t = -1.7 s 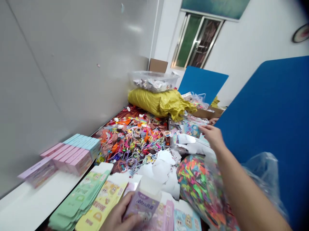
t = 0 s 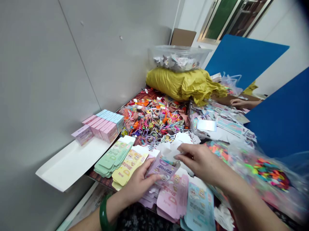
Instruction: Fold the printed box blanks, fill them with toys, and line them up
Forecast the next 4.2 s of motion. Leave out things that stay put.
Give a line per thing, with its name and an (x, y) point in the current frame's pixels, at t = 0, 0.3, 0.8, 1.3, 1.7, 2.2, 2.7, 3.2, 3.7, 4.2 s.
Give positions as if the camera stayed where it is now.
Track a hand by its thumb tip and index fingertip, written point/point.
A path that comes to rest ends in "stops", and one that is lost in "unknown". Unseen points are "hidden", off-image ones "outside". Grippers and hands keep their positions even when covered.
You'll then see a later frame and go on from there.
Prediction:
purple printed box: (162, 171) (161, 172) (162, 172) (163, 176) (164, 178) (167, 180) (168, 179) (166, 178) (159, 171) (150, 174)
small blue printed packet: (169, 153) (166, 162) (165, 162) (167, 167) (169, 169) (172, 171) (173, 171) (172, 170) (165, 167) (157, 165)
small teal and yellow toy: hidden hidden hidden hidden hidden hidden hidden (258, 151) (162, 160) hidden
left hand: (161, 175)/(162, 160) (161, 178)/(161, 162) (161, 174)/(159, 161) (160, 178)/(156, 164) (161, 180)/(158, 165) (164, 182)/(161, 167) (166, 182)/(164, 167) (167, 181)/(166, 167) (158, 178)/(159, 164) (149, 180)/(152, 169)
right hand: (177, 156)/(184, 164) (172, 165)/(171, 168) (257, 167)/(256, 170) (248, 163)/(252, 168) (252, 168)/(257, 175) (246, 162)/(251, 167) (268, 164)/(274, 170) (257, 153)/(257, 156) (163, 161)/(160, 161) (157, 135)/(156, 138)

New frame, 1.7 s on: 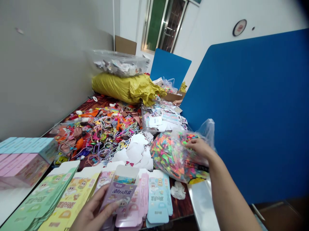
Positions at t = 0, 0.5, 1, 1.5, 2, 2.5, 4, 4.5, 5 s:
purple printed box: (121, 193) (124, 194) (123, 193) (119, 193) (107, 191) (96, 202) (111, 171) (125, 166) (110, 187)
small blue printed packet: (125, 180) (128, 181) (128, 180) (125, 180) (115, 183) (104, 186) hidden hidden hidden
small teal and yellow toy: hidden hidden hidden (183, 133) (106, 177) hidden hidden hidden hidden
left hand: (114, 199)/(114, 183) (118, 200)/(117, 182) (119, 198)/(119, 182) (117, 198)/(119, 181) (105, 201)/(108, 182) (92, 211)/(99, 194) (110, 180)/(112, 168) (124, 177)/(124, 167) (104, 194)/(112, 180)
right hand: (186, 145)/(190, 149) (185, 142)/(188, 145) (192, 139)/(196, 142) (182, 135)/(184, 137) (105, 179)/(105, 179) (105, 149)/(106, 153) (111, 156)/(110, 151) (136, 161)/(133, 161) (117, 180)/(118, 181)

